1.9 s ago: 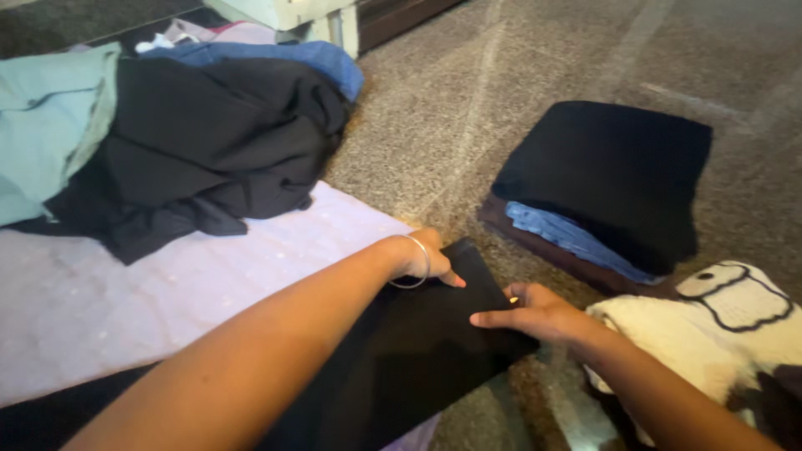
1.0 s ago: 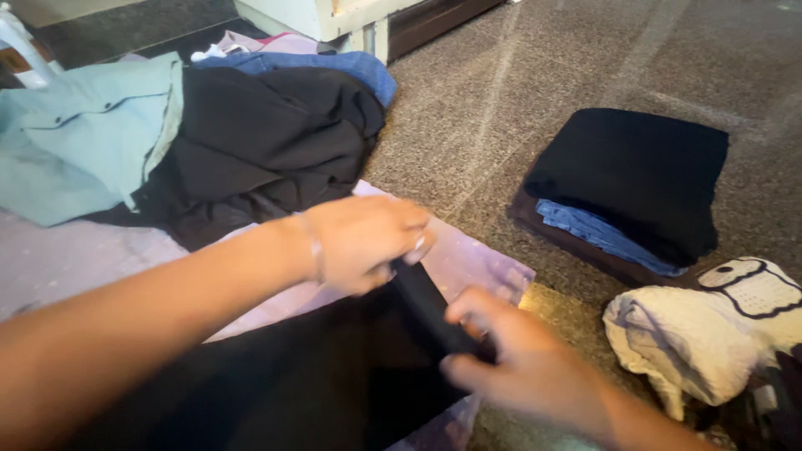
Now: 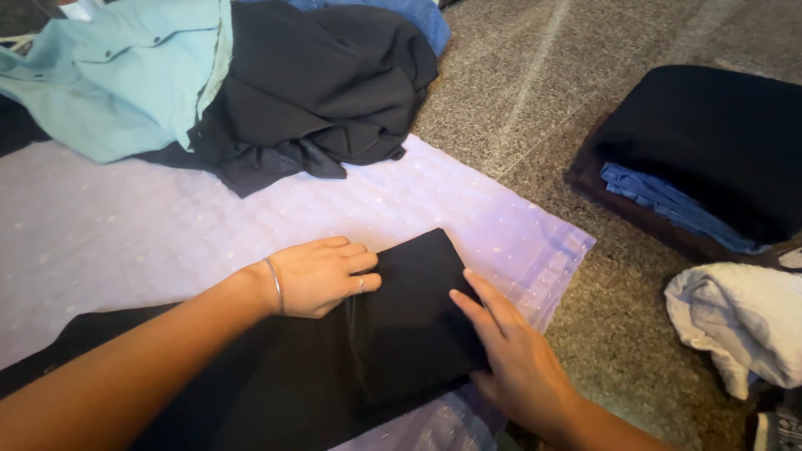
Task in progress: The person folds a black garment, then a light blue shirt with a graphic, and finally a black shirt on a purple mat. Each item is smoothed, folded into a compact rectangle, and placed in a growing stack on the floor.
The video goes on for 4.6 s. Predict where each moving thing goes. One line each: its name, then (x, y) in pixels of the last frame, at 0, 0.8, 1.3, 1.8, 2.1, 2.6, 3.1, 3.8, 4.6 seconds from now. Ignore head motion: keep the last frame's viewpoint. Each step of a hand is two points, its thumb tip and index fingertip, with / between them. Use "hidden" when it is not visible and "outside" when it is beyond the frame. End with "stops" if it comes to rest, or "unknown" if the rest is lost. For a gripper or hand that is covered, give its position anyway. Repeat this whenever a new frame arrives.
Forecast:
black trousers: (282, 370) (278, 371) (274, 367) (236, 327) (284, 357) (314, 338) (306, 310) (238, 346) (236, 352)
left hand: (345, 296)/(370, 288) (331, 295)/(361, 288) (323, 308)/(355, 298) (415, 330)/(434, 276) (422, 263)/(404, 246) (464, 244)/(456, 235) (431, 196)/(450, 163) (228, 303)/(261, 274) (232, 295)/(255, 256)
right hand: (478, 368)/(456, 295) (496, 358)/(475, 312) (490, 377)/(461, 354) (428, 361)/(442, 300) (467, 308)/(464, 296) (473, 278)/(472, 280) (475, 254)/(490, 197) (382, 348)/(337, 303) (320, 322)/(323, 257)

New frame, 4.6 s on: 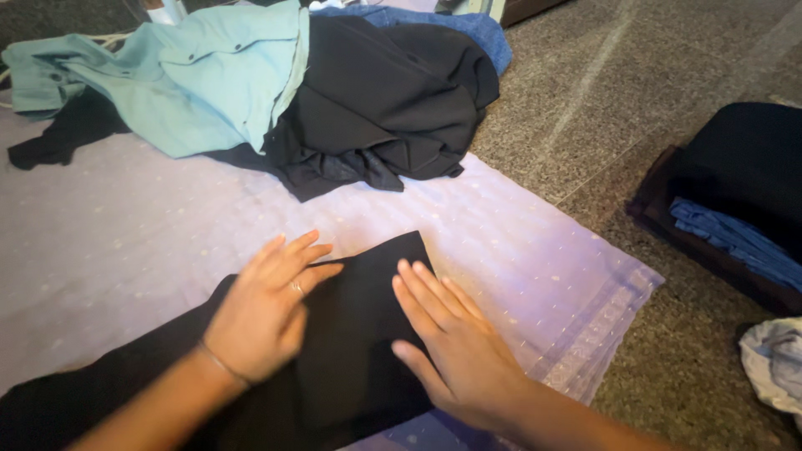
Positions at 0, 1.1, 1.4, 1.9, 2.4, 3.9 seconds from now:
black trousers: (313, 370) (232, 374) (275, 374) (439, 339) (440, 349) (330, 392)
left hand: (309, 308)/(335, 271) (362, 312)/(342, 296) (441, 338)/(392, 290) (461, 412)/(452, 343) (406, 339)/(416, 324) (297, 343)/(271, 286)
right hand: (399, 349)/(403, 281) (409, 324)/(411, 292) (447, 310)/(438, 277) (591, 304)/(582, 282) (580, 290)/(570, 244) (371, 345)/(365, 291)

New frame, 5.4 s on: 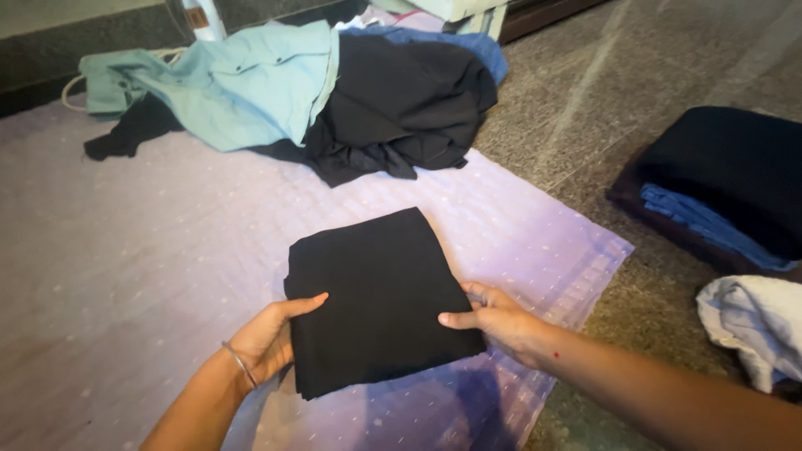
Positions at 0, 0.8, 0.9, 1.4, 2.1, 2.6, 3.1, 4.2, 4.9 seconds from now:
black trousers: (380, 301) (775, 125) outside outside (789, 141) stops
light blue shirt with bear graphic: (244, 85) (244, 85) (244, 85) (244, 85) (244, 85) (244, 85) (223, 87) (388, 113) (585, 133)
left hand: (323, 296)/(340, 303) (697, 89)/(656, 93) (758, 51)/(706, 58) outside (794, 154)/(791, 131) (666, 122)/(685, 97) (304, 113)/(277, 102) outside outside
right hand: (442, 317)/(444, 291) outside/(801, 168) outside outside (792, 160)/outside (738, 170)/(750, 165) (520, 140)/(516, 129) outside outside

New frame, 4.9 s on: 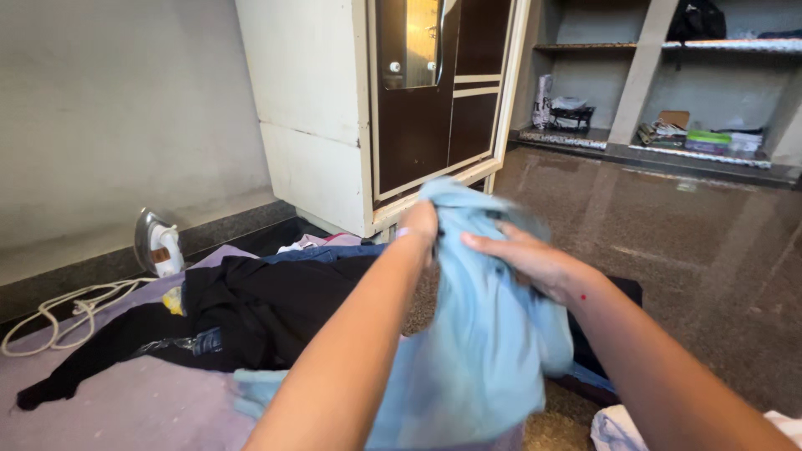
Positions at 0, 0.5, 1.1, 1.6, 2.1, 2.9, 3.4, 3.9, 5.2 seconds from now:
light blue shirt with bear graphic: (476, 332) (473, 297) (473, 340) (456, 303) (482, 284) (536, 295) (549, 274) (515, 258) (476, 264)
left hand: (434, 212)/(445, 221) (420, 199)/(361, 207) (518, 258)/(484, 212) (461, 186)/(451, 177) (488, 194)/(457, 171) (507, 235)/(501, 175) (503, 171)/(514, 163) (468, 232)/(431, 186) (326, 137)/(322, 129)
right hand: (467, 239)/(492, 227) (518, 251)/(521, 233) (512, 242)/(487, 206) (516, 236)/(499, 243) (565, 171)/(543, 173) (578, 136)/(551, 134) (639, 108)/(609, 112) (660, 107)/(658, 105) (689, 141)/(692, 140)

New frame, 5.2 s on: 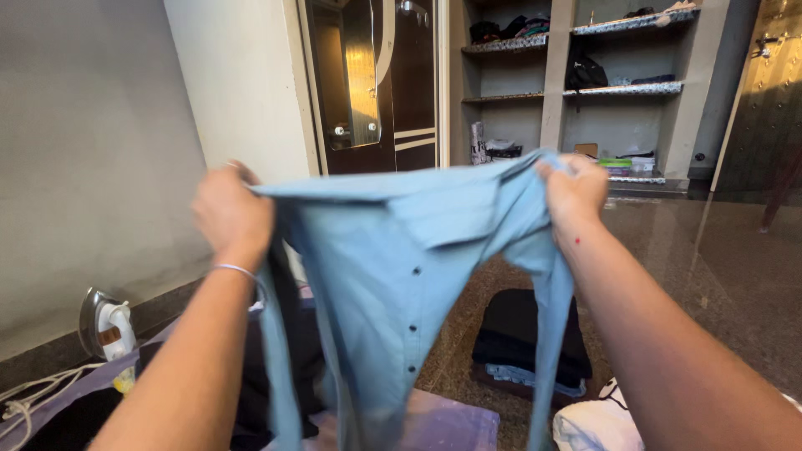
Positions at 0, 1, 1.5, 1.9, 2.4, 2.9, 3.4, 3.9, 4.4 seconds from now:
light blue shirt with bear graphic: (395, 282) (401, 336) (424, 305) (351, 411) (423, 277) (334, 431) outside (327, 441) (342, 444)
left hand: (260, 195)/(255, 188) (291, 222)/(303, 219) (231, 196)/(237, 205) (235, 292)/(251, 311) (291, 175)/(316, 169) (141, 382)/(163, 385) outside outside outside
right hand: (542, 168)/(544, 167) (519, 213)/(511, 221) (504, 201)/(492, 203) (416, 342)/(415, 360) (529, 200)/(521, 203) outside outside outside/(398, 437) outside/(397, 421)

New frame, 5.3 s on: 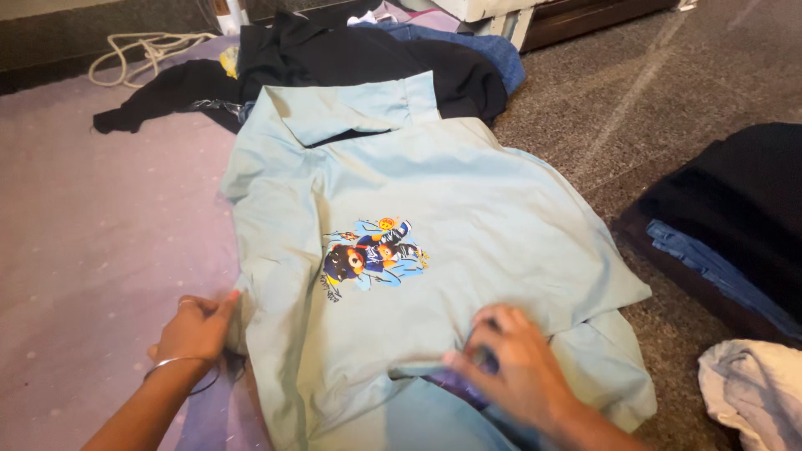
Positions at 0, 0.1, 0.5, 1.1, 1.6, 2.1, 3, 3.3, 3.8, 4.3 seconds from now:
light blue shirt with bear graphic: (420, 251) (415, 253) (410, 255) (398, 261) (414, 271) (414, 263) (406, 269) (403, 296) (388, 288) (388, 279)
left hand: (236, 298)/(208, 308) (238, 296)/(208, 310) (192, 303)/(176, 301) (346, 369)/(345, 335) (392, 387)/(397, 342) (177, 311)/(148, 328) (194, 305)/(171, 314) (153, 349)/(133, 353) (311, 301)/(298, 262) (328, 310)/(321, 262)
right hand: (453, 366)/(475, 354) (439, 410)/(464, 388) (452, 425)/(443, 391) (467, 414)/(456, 416) (545, 378)/(540, 334) (458, 412)/(466, 352) (450, 369)/(456, 389) (430, 426)/(439, 427) (566, 333)/(572, 344) (545, 324)/(559, 314)

